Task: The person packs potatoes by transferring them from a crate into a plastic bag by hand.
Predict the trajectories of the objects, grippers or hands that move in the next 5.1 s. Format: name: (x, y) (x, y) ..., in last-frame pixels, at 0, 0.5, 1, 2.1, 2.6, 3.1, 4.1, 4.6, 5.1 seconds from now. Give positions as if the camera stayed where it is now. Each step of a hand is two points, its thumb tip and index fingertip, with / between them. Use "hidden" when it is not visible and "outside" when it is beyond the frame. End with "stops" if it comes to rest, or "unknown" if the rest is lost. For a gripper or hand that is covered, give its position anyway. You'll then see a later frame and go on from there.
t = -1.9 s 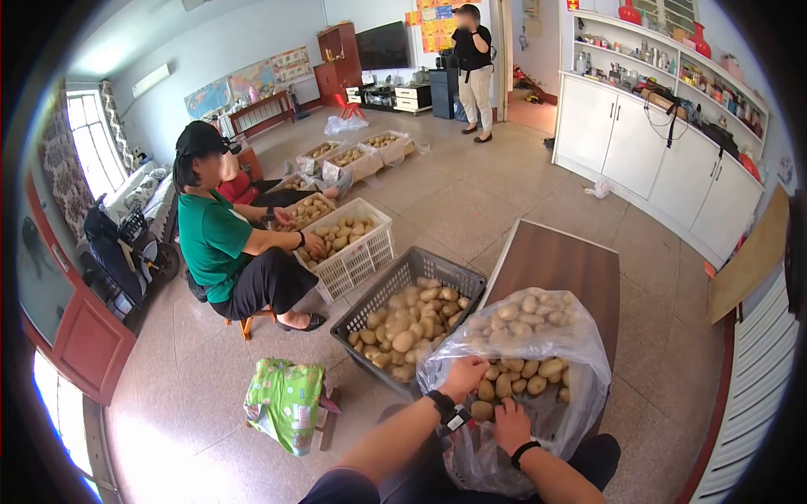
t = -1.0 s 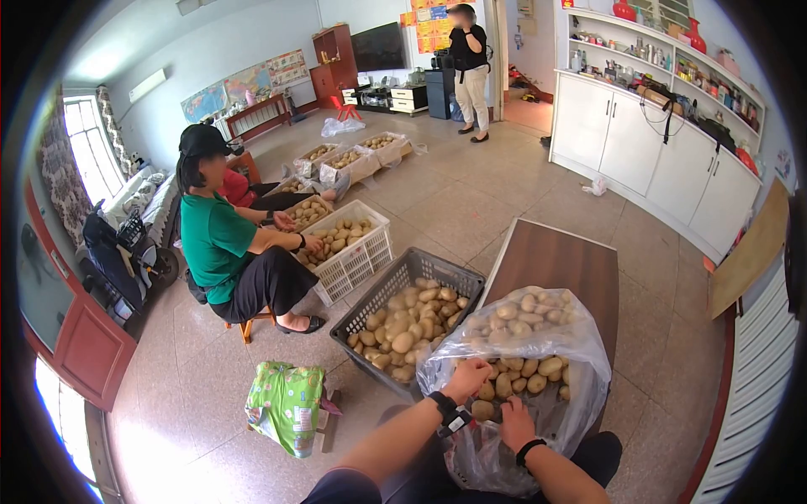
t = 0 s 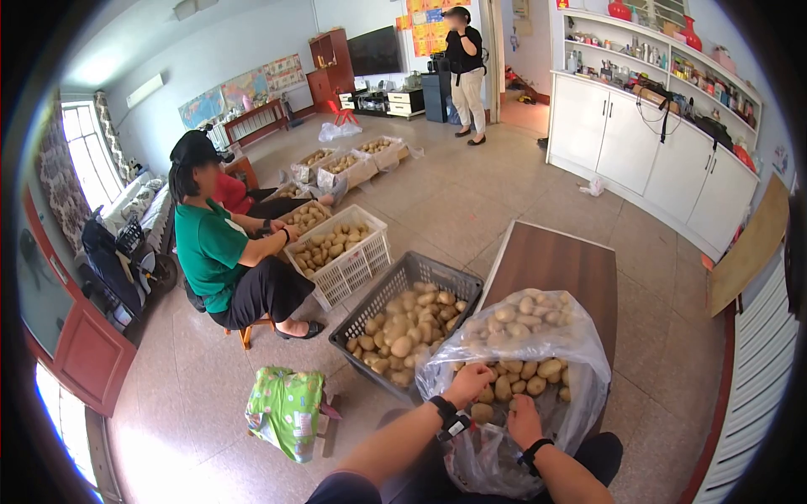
oblong yellow-brown potato: hidden (514, 395) (510, 392) (499, 394) (498, 392) (499, 392) (476, 358) (452, 347) (443, 346)
left hand: (493, 373)/(492, 377) (494, 373)/(493, 377) (493, 374)/(492, 378) (505, 384)/(500, 385) (509, 392)/(503, 389) (508, 391)/(504, 389) (473, 348)/(477, 351) (447, 337)/(451, 339) (437, 337)/(441, 339)
right hand: (514, 413)/(517, 397) (511, 401)/(520, 391) (507, 390)/(505, 394) (512, 381)/(499, 399) (512, 381)/(501, 399) (512, 382)/(499, 399) (498, 400)/(504, 392) (489, 408)/(495, 388) (483, 412)/(485, 395)

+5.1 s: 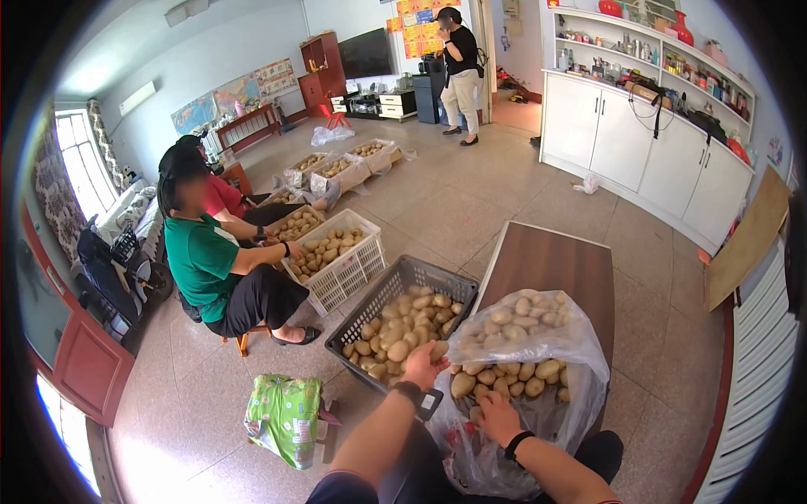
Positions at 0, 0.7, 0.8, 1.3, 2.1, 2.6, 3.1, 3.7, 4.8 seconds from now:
oblong yellow-brown potato: (439, 350) (434, 350) (433, 350) (425, 351) (425, 350) (423, 349) (422, 350) (416, 350) (413, 350)
left hand: (433, 341)/(437, 344) (427, 344)/(430, 343) (425, 344)/(428, 343) (418, 346)/(421, 342) (417, 345)/(420, 341) (415, 344)/(417, 340) (414, 343)/(416, 342) (411, 344)/(411, 342) (410, 345)/(410, 349)
right hand: (481, 415)/(482, 398) (477, 425)/(477, 416) stops

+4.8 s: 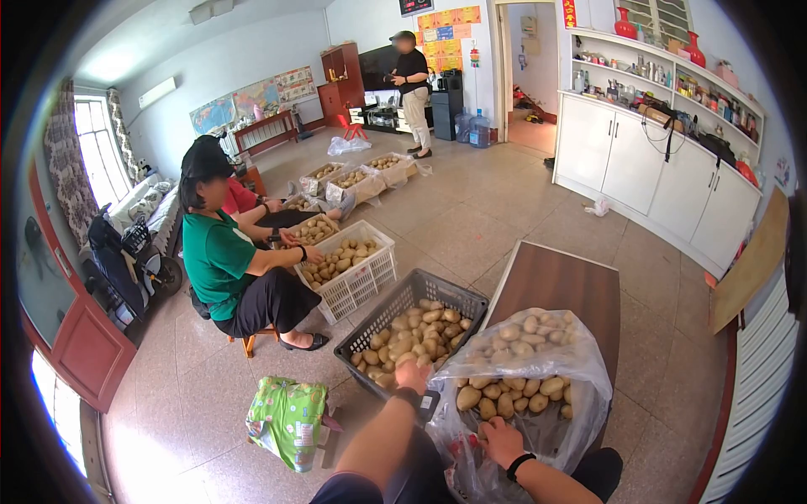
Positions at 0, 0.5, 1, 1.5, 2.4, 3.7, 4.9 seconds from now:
left hand: (419, 357)/(419, 360) (420, 355)/(421, 355) (424, 355)/(425, 355) (434, 356)/(434, 356) (446, 358)/(448, 357) stops
right hand: (482, 442)/(485, 430) (482, 442)/(485, 430) (482, 443)/(486, 430) (485, 444)/(488, 430) (495, 433)/(503, 416) (494, 429)/(500, 414) (500, 421)/(496, 413)

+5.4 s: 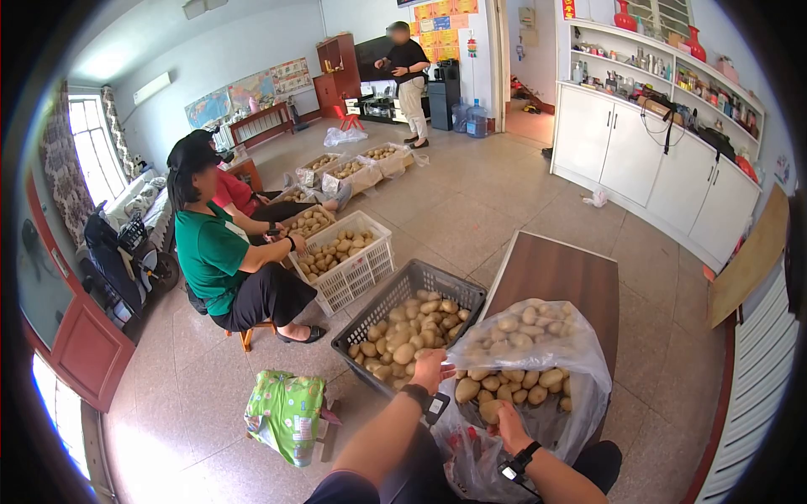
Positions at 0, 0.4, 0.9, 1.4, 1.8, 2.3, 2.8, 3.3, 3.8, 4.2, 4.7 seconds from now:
large yellow-brown potato: (492, 411) (491, 413) (490, 413) (490, 414) (490, 414) (489, 414) (490, 415) (490, 412) (488, 396) (479, 383) (468, 373)
left hand: (444, 351)/(444, 350) (444, 350)/(444, 350) (445, 350)/(444, 350) (445, 350)/(444, 350) (445, 350)/(444, 350) (444, 350)/(445, 350) (445, 350)/(446, 350) (446, 351)/(447, 351) (468, 363)/(468, 365) (477, 364)/(481, 372) (466, 359)/(474, 367)
right hand: (499, 409)/(492, 403) (498, 410)/(490, 405) (497, 409)/(489, 406) (496, 410)/(489, 407) (496, 410)/(489, 408) (496, 410)/(488, 407) (496, 411)/(489, 409) (495, 408)/(490, 406) (491, 390)/(487, 393) (480, 382)/(477, 386) (482, 390)/(484, 383)

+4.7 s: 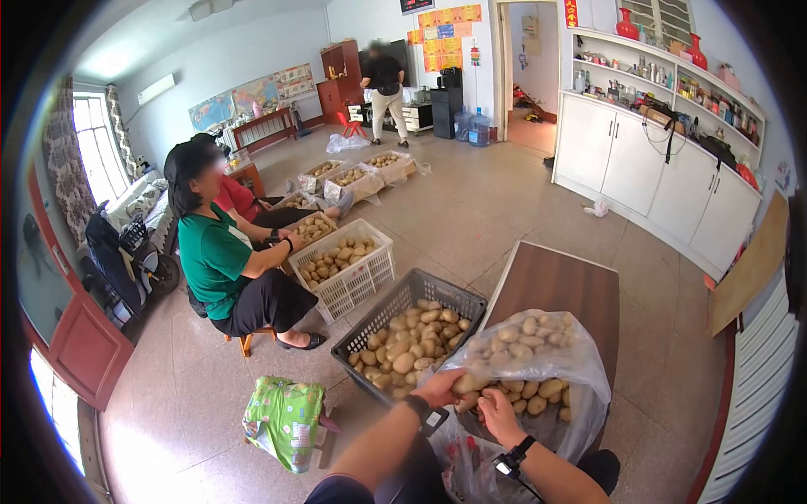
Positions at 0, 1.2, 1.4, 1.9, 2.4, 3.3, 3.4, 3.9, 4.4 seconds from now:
large yellow-brown potato: (468, 383) (421, 366) (421, 365) (419, 365) (417, 364) hidden hidden hidden hidden
yellow-brown potato: hidden hidden hidden hidden hidden (513, 421) (514, 413) (478, 392) (442, 362)
left hand: (466, 369)/(474, 377) (417, 358)/(421, 357) (417, 359)/(419, 357) (416, 359)/(419, 356) (413, 362)/(414, 356) (436, 360)/(438, 360) (447, 362)/(451, 364) (479, 378)/(487, 387) (434, 358)/(438, 360)
right hand: (481, 400)/(483, 393) (498, 421)/(504, 398) (498, 422)/(503, 400) (500, 428)/(502, 410) (500, 434)/(502, 416) (514, 418)/(511, 416) (520, 407)/(512, 408) (491, 375)/(482, 388) (508, 403)/(517, 394)

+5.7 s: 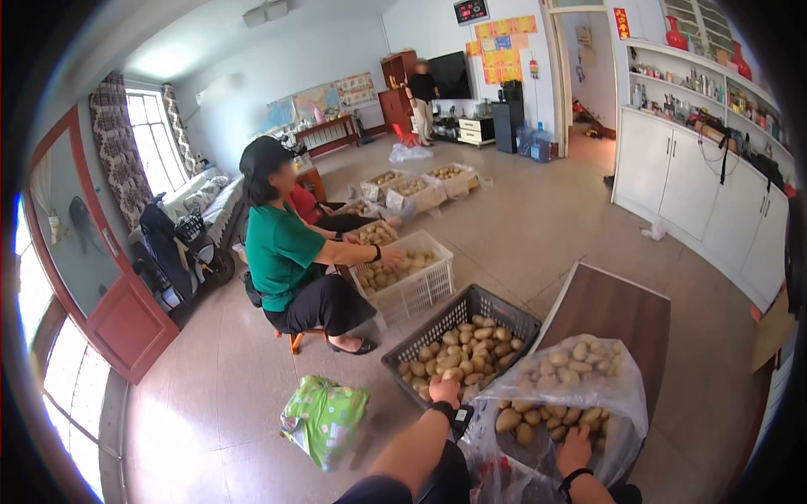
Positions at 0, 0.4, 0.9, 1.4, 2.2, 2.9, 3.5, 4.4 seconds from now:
oval yellow-brown potato: hidden hidden hidden (562, 441) (556, 427) (526, 406) (493, 380) (451, 380)
left hand: (448, 379)/(446, 373) (472, 372)/(474, 371) (521, 388)/(523, 398) (533, 402)/(531, 411) (535, 404)/(533, 410) (529, 396)/(534, 400) (488, 369)/(492, 373) (467, 381)/(456, 381)
right hand: (564, 446)/(574, 431) (563, 451)/(575, 437) (558, 456)/(567, 440) (559, 449)/(567, 435) (554, 432)/(561, 420) (552, 427)/(557, 421) (570, 448)/(580, 435) (571, 458)/(577, 450)

